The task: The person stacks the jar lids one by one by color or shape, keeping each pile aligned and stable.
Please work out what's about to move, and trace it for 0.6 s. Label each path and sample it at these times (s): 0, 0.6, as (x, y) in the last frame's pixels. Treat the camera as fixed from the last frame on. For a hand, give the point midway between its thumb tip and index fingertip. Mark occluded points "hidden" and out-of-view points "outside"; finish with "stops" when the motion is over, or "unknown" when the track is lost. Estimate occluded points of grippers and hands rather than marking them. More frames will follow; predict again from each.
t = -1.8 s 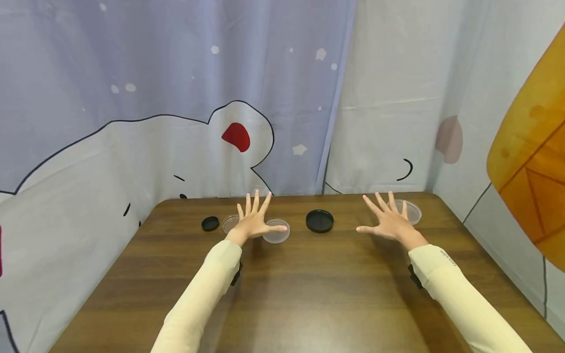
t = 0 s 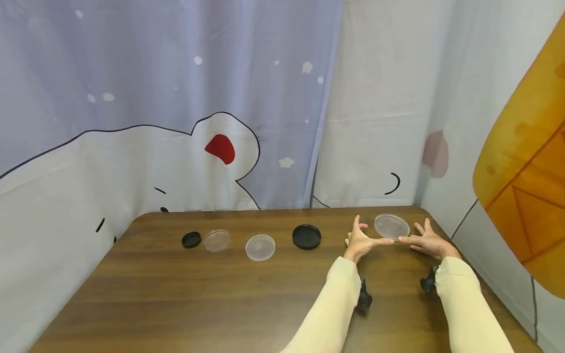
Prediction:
left hand: (369, 226) (379, 236)

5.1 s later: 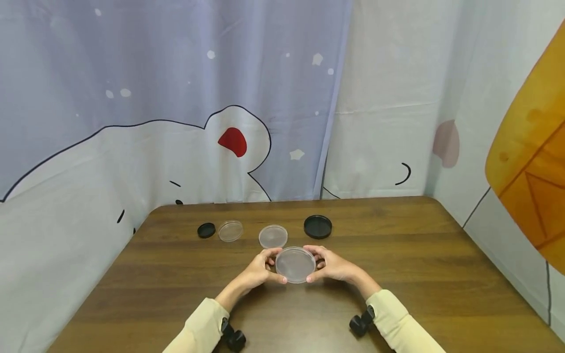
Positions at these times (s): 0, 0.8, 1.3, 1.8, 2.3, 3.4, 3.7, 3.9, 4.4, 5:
left hand: (282, 263) (279, 266) (277, 267) (273, 267) (252, 239) (258, 238) (261, 240) stops
right hand: (302, 261) (301, 263) (301, 263) (303, 258) (301, 230) (285, 233) stops

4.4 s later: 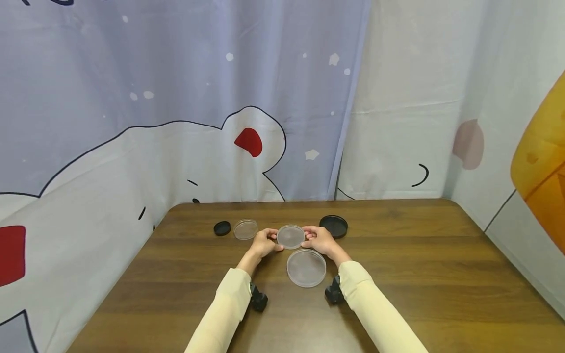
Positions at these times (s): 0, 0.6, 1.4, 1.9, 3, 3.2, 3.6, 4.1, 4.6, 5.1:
medium translucent lid: (291, 236) (290, 234) (293, 231) (297, 228) (304, 252) (304, 254) (303, 257) (304, 262) stops
left hand: (278, 240) (278, 237) (279, 231) (282, 229) (288, 254) (287, 256) (287, 259) (288, 264) stops
right hand: (299, 235) (299, 233) (301, 229) (306, 226) (314, 249) (313, 251) (312, 254) (314, 258) (314, 261) (315, 263)

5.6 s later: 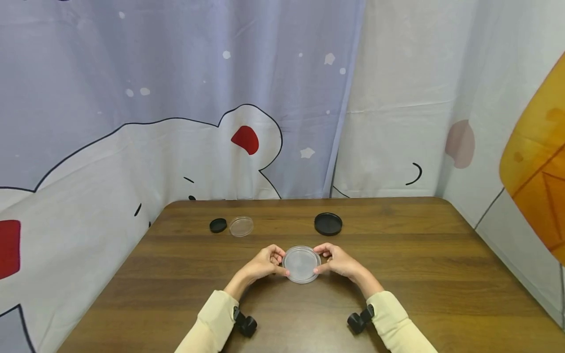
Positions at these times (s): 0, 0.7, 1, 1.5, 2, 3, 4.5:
small clear lid: (241, 227) (241, 227) (241, 227) (241, 227) (241, 227) (246, 227) (249, 210)
left hand: (284, 264) (284, 261) (275, 252) (244, 230) (231, 225) (235, 230) (236, 214)
right hand: (310, 260) (310, 256) (311, 251) (291, 230) (265, 228) (253, 228) (255, 209)

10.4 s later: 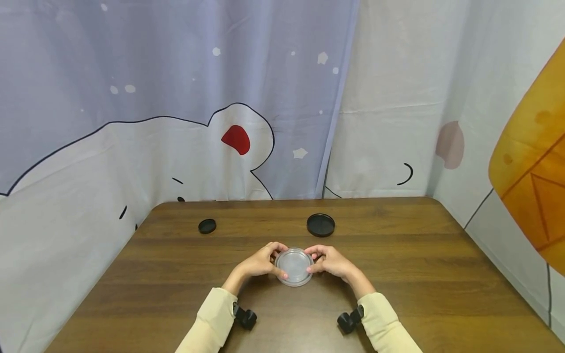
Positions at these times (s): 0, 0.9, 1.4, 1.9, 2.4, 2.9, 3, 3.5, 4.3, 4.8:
large black lid: (320, 225) (320, 225) (320, 225) (321, 227) (322, 225) (327, 210) (330, 211) (350, 226) (357, 244) (357, 251)
left hand: (285, 262) (301, 214) (308, 223) (310, 227) (310, 225) (314, 208) (316, 209) (337, 222) (346, 242) (345, 249)
right hand: (302, 259) (330, 216) (331, 220) (327, 226) (328, 223) (334, 212) (337, 212) (356, 226) (365, 242) (362, 248)

